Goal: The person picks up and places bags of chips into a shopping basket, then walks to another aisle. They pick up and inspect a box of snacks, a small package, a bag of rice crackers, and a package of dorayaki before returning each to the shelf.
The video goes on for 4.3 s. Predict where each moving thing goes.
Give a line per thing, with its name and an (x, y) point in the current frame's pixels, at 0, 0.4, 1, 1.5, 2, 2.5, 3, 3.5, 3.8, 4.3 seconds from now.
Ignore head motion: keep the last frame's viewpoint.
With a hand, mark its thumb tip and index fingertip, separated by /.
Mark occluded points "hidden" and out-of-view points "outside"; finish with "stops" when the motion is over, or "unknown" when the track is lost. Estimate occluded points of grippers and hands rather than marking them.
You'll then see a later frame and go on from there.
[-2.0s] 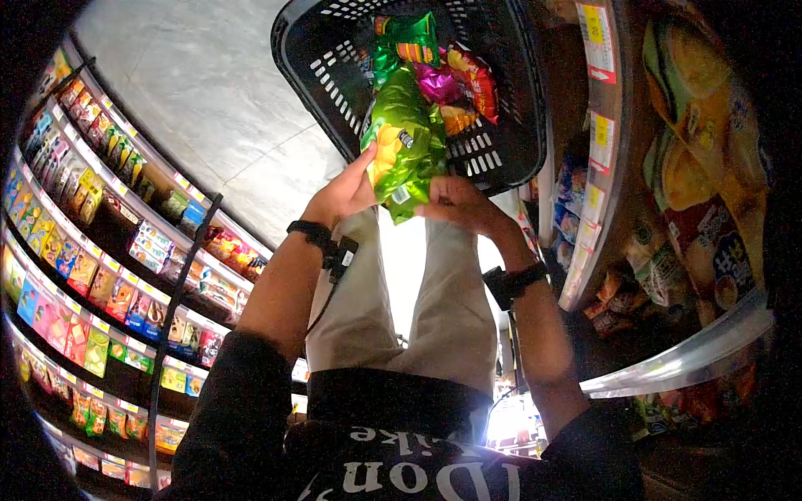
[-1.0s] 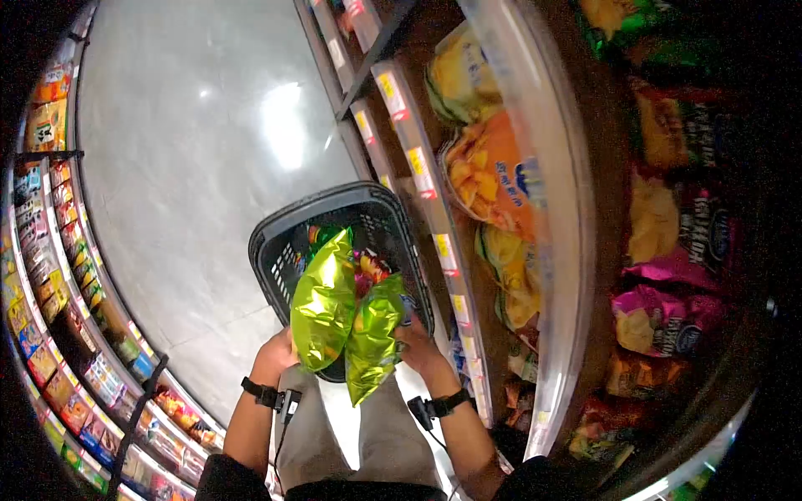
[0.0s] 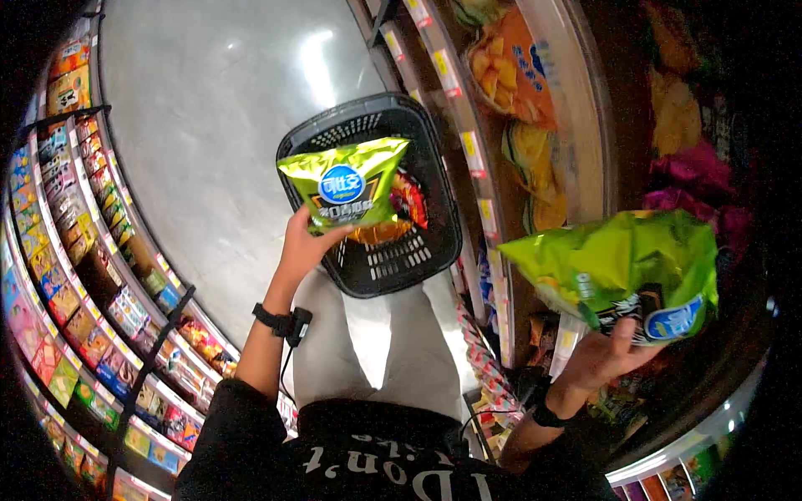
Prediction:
lime green cucumber chip bag: (623, 271) (651, 315) (566, 412) (589, 428) (606, 421) (594, 427) (602, 420) (602, 420) hidden hidden
lime green cucumber chip bag: (343, 185) (383, 234) (336, 314) (423, 341) (557, 410) (543, 399) (544, 408) (599, 403) (597, 406) (593, 408)
left hand: (352, 227)/(340, 204) (401, 295)/(381, 267) (355, 384)/(342, 342) (445, 410)/(428, 379) (521, 441)/(538, 424) (506, 436)/(521, 414) (509, 436)/(527, 418) (502, 425)/(512, 404) (441, 383)/(440, 363) (377, 318)/(368, 289)
right hand: (623, 313)/(669, 294) (627, 354)/(645, 353) (557, 422)/(591, 426) (579, 435)/(592, 438) (600, 420)/(611, 419) (591, 426)/(606, 438) (562, 434)/(588, 431) (600, 423)/(614, 417) (584, 422)/(597, 420) (616, 420)/(624, 431)

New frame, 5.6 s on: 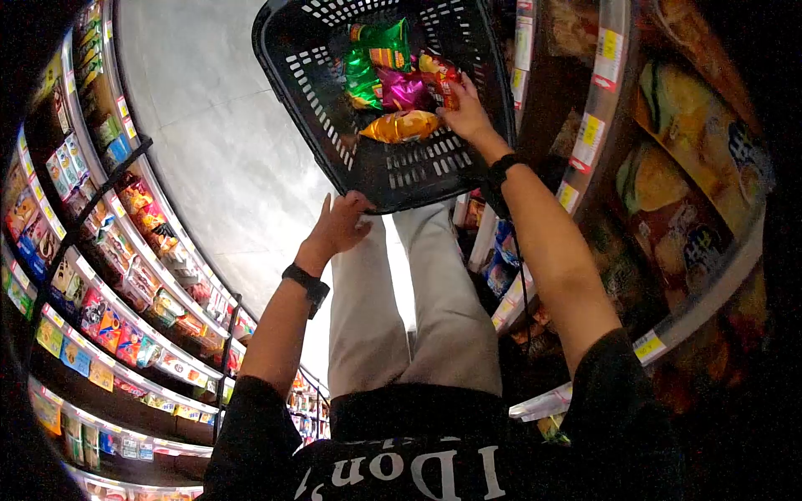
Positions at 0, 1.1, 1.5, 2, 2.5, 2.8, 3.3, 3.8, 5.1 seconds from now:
red chip bag: (440, 79) (382, 153) (464, 184) (584, 267) (661, 398) (658, 412) (655, 402) (655, 409) (655, 409)
left hand: (367, 224)/(370, 204) (355, 124)/(404, 125) (480, 181)/(456, 101) (563, 275)/(523, 112) (407, 219)/(388, 189) (374, 204)/(364, 199) (371, 183)/(362, 181) (360, 182)/(350, 175) (364, 144)/(377, 167)
right hand: (437, 105)/(447, 76) (443, 240)/(428, 227) (509, 253)/(525, 210) (571, 344)/(629, 312) (644, 421)/(653, 435) (661, 419)/(677, 437) (643, 426)/(662, 442) (474, 240)/(484, 214) (400, 189)/(409, 161)

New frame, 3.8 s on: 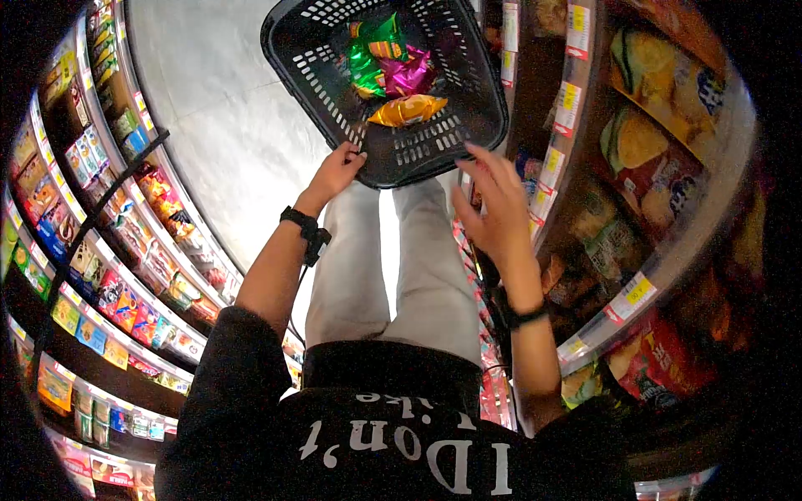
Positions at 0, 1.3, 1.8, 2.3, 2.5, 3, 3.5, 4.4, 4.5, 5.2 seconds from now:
orange chip bag: (407, 110) (402, 106) (421, 112) (530, 199) (666, 266) (724, 314) (706, 313) stops
left hand: (365, 153)/(357, 149) (367, 118)/(380, 141) (424, 138)/(414, 101) (451, 191)/(470, 112) (450, 136)/(458, 105) (404, 167)/(403, 158) (389, 171)/(380, 177) (365, 147)/(360, 154) (360, 145)/(353, 150) (351, 144)/(345, 139)
right hand: (460, 187)/(466, 162) (398, 153)/(405, 129) (454, 194)/(476, 162) (535, 262)/(583, 210) (664, 342)/(673, 311) (717, 330)/(708, 333) (705, 326)/(725, 345) (716, 300)/(728, 289) (684, 287)/(697, 277) (416, 90)/(418, 72)

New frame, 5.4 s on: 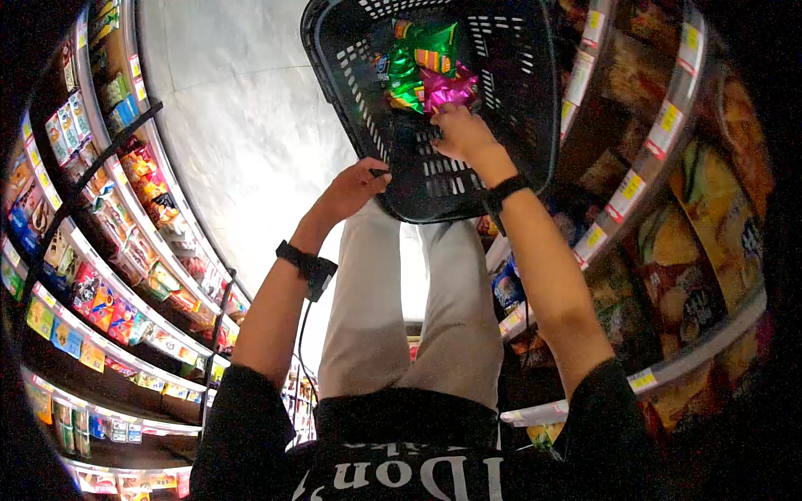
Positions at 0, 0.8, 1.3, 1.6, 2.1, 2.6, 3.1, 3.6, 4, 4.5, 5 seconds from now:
dark green barbecue chip bag: (403, 78) (410, 77) (451, 117) (430, 141) (422, 171) (425, 163) (432, 168) (470, 141) (559, 164) (565, 225) (502, 217)
dark green barbecue chip bag: (430, 46) (430, 46) (430, 46) (430, 46) (430, 46) (430, 46) (473, 71) (438, 221) (485, 310) (504, 373) (494, 464)
magenta chip bag: (450, 88) (450, 88) (450, 88) (450, 88) (443, 92) (430, 91) (450, 86) stops
left hand: (389, 177)/(385, 169) (385, 168)/(386, 160) (401, 140)/(393, 140) (410, 149)/(417, 156) (407, 184)/(397, 177) (406, 188)/(398, 167) (422, 193)/(417, 167) (440, 188)/(446, 172) (491, 244)/(506, 231) (529, 292)/(515, 291) (455, 294)/(465, 268)
right hand: (437, 139)/(437, 118) (414, 114)/(423, 98) (475, 128)/(473, 128) (472, 149)/(469, 147) (451, 99)/(450, 91) (441, 77)/(444, 74) (488, 107)/(488, 102) (479, 334)/(479, 328) (479, 414)/(478, 410) (513, 440)/(557, 441) (509, 458)/(595, 373)

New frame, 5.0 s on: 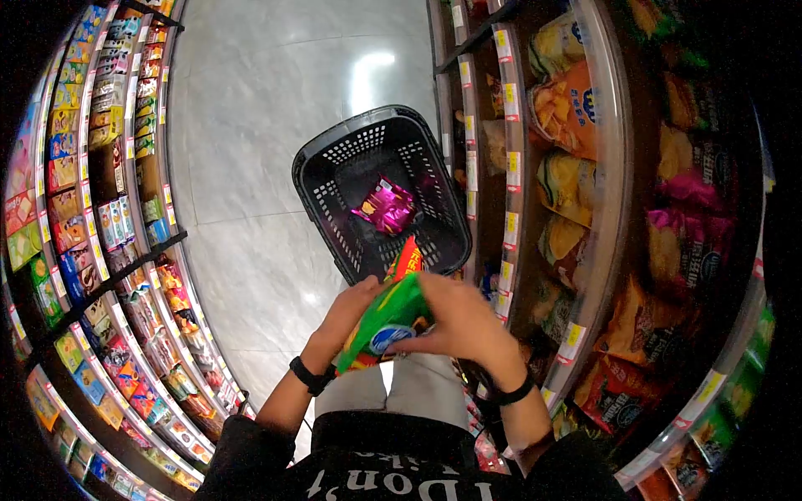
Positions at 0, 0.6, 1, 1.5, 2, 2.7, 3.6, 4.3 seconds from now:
dark green barbecue chip bag: (406, 263) (351, 267) (385, 272) (442, 220) (481, 181) (677, 33) (662, 20) (653, 13)
dark green barbecue chip bag: (386, 323) (690, 90) stops
left hand: (383, 298)/(387, 287) (347, 287)/(342, 262) (375, 291)/(368, 265) (409, 267)/(401, 236) (422, 269)/(405, 209) (372, 283)/(363, 264) (381, 266)/(371, 253) (383, 261)/(374, 252)
right hand: (406, 337)/(415, 272) (727, 143)/(720, 124) (695, 122)/(715, 114) (547, 166)/(559, 143) (494, 208)/(496, 176) (689, 49)/(673, 49) (633, 31)/(628, 39) (626, 39)/(632, 49)

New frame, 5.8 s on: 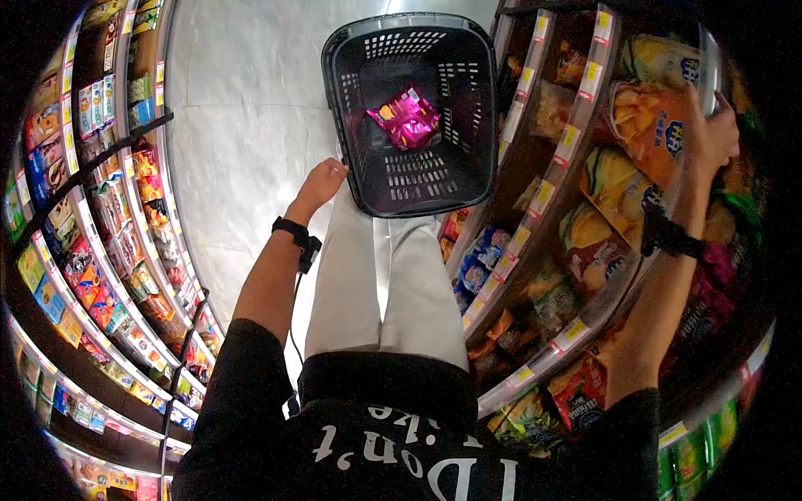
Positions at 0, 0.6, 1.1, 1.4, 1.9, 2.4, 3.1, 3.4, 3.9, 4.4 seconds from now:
magenta chip bag: (412, 124) (412, 124) (410, 122) (415, 128) (417, 167) (387, 171) (374, 158) (381, 169) (380, 215) (352, 251)
magenta chip bag: (396, 110) (396, 110) (396, 110) (396, 110) (396, 110) (396, 110) (396, 110) (409, 111) (462, 115) (688, 254)
left hand: (347, 166)/(341, 170) (372, 174)/(359, 188) (378, 188)/(365, 202) (381, 184)/(368, 195) (396, 147)/(377, 123) (385, 174)/(382, 163) (369, 171)/(365, 157) (379, 181)/(370, 163) (386, 220)/(364, 196) (362, 263)/(348, 220)
right hand: (687, 79)/(716, 92) (432, 131)/(441, 118) (415, 120)/(429, 108) (433, 121)/(433, 118) (446, 154)/(442, 151) (412, 130)/(405, 130) (383, 131)/(383, 132) (395, 135)/(400, 132) (462, 152)/(473, 143) (698, 297)/(698, 285)

